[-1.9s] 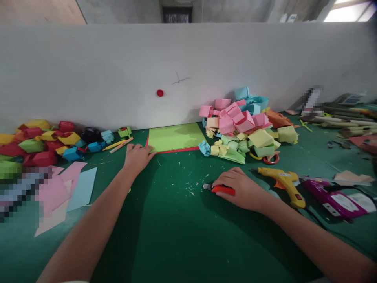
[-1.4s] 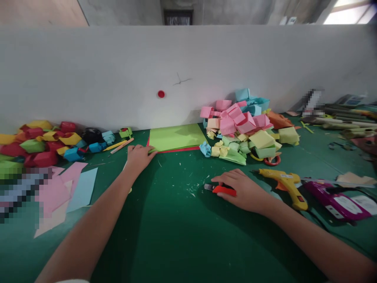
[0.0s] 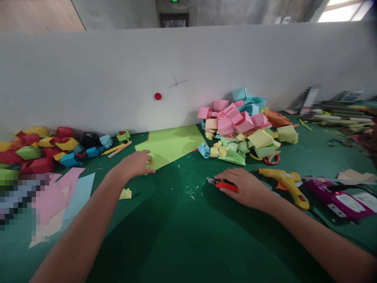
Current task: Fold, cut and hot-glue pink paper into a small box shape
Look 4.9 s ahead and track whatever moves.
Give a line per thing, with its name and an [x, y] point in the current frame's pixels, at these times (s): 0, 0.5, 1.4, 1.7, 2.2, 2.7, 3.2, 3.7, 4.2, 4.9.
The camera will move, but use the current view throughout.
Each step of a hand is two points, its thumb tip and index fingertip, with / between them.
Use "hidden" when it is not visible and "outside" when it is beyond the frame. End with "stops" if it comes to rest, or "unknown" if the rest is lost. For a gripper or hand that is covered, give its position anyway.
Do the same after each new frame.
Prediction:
lime green paper sheet: [170, 146] [172, 152] [201, 218] [205, 218] [190, 212] [179, 207] stops
red utility knife: [226, 186] [228, 184] [231, 188] [238, 183] [237, 182] hidden hidden hidden hidden hidden
left hand: [154, 170]/[151, 164] [153, 175]/[151, 177] [218, 275]/[215, 282] outside unknown
right hand: [221, 187]/[215, 180] [224, 185]/[218, 177] [226, 190]/[215, 183] [237, 183]/[222, 175] [227, 188]/[222, 190] [223, 192]/[219, 194] stops

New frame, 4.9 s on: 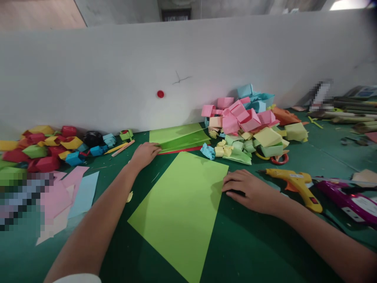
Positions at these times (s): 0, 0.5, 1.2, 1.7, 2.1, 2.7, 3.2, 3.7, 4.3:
lime green paper sheet: [183, 207] [183, 207] [183, 207] [187, 207] [187, 201] [191, 204] [200, 195] [200, 193] [202, 188]
red utility knife: hidden hidden hidden [249, 183] [261, 188] stops
left hand: [161, 150]/[161, 150] [159, 149]/[159, 148] [177, 194]/[184, 170] outside/[210, 243] [190, 253]/[197, 226] outside/[207, 230] [171, 221]/[173, 216] [184, 233]/[189, 215] [183, 230]/[189, 212]
right hand: [228, 192]/[222, 193] [228, 193]/[222, 193] [234, 189]/[232, 193] [238, 184]/[237, 188] [230, 218]/[215, 201] [215, 236]/[211, 242] [224, 208]/[231, 213] [219, 200]/[214, 191] [205, 241]/[191, 220]

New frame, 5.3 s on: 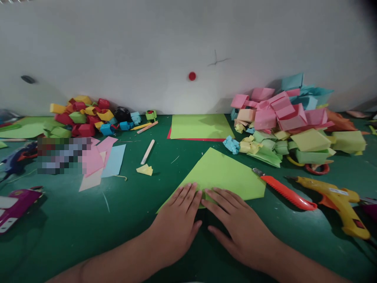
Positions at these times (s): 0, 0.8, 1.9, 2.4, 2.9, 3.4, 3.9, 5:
left hand: [200, 219]/[203, 195] [205, 228]/[203, 196] [203, 230]/[204, 196] [204, 230]/[204, 196] [205, 231]/[204, 196] [204, 234]/[206, 197] [189, 250]/[194, 209] [178, 240]/[186, 210]

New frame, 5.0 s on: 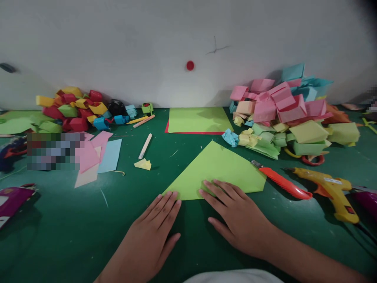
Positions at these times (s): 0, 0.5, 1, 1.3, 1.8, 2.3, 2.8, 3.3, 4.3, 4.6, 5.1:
lime green paper sheet: [215, 170] [214, 171] [215, 170] [212, 174] [214, 174] [215, 172] [214, 171] [213, 172] [213, 174] [209, 182] [211, 188]
left hand: [178, 232]/[186, 203] [181, 223]/[184, 200] [183, 219]/[187, 200] [185, 220]/[187, 199] [184, 220]/[188, 200] [197, 206]/[202, 196] [143, 212]/[156, 199] [150, 207]/[155, 203] [212, 226]/[221, 213] [217, 235]/[227, 221] [216, 225]/[230, 218]
right hand: [210, 215]/[199, 192] [210, 216]/[195, 198] [203, 216]/[195, 198] [226, 205]/[216, 198] [271, 202]/[261, 199] [261, 200]/[255, 198] [262, 200]/[257, 198] [256, 199]/[253, 197] unknown

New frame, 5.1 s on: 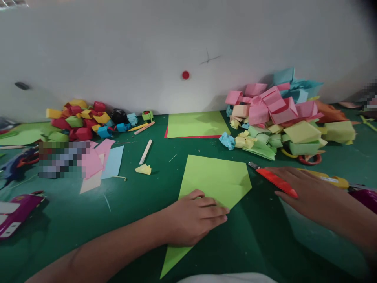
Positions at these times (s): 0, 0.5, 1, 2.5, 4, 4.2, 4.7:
lime green paper sheet: [210, 191] [211, 197] [208, 201] stops
red utility knife: [276, 180] [273, 170] [236, 184] [256, 174] [283, 162] [286, 161] [260, 169]
left hand: [213, 226]/[227, 219] [204, 225]/[215, 205] [199, 197]/[205, 188] [173, 162]/[170, 164] [175, 167]/[179, 166] [175, 168]/[180, 166] [200, 211]/[207, 201]
right hand: [277, 188]/[266, 171] [282, 178]/[268, 166] [247, 192]/[233, 180] [252, 174]/[250, 173] [276, 167]/[284, 147] [283, 168]/[282, 153] [261, 179]/[255, 161]

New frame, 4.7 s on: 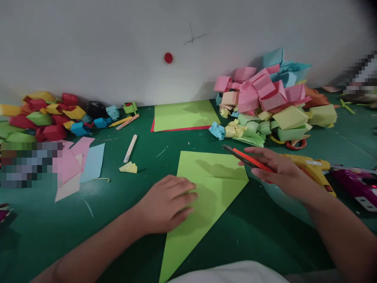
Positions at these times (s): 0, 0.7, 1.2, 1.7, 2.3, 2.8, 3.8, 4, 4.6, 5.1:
red utility knife: [250, 160] [228, 167] [203, 174] [203, 175] [204, 175] [204, 175] [207, 175] stops
left hand: [191, 208]/[197, 197] [205, 249]/[221, 216] stops
right hand: [251, 170]/[245, 151] [235, 172]/[225, 164] [208, 175]/[198, 170] [209, 177]/[200, 172] [210, 178]/[201, 172] [210, 178]/[201, 172] [213, 177]/[203, 171] [214, 177]/[204, 171] [217, 177]/[206, 171] [218, 177]/[207, 171]

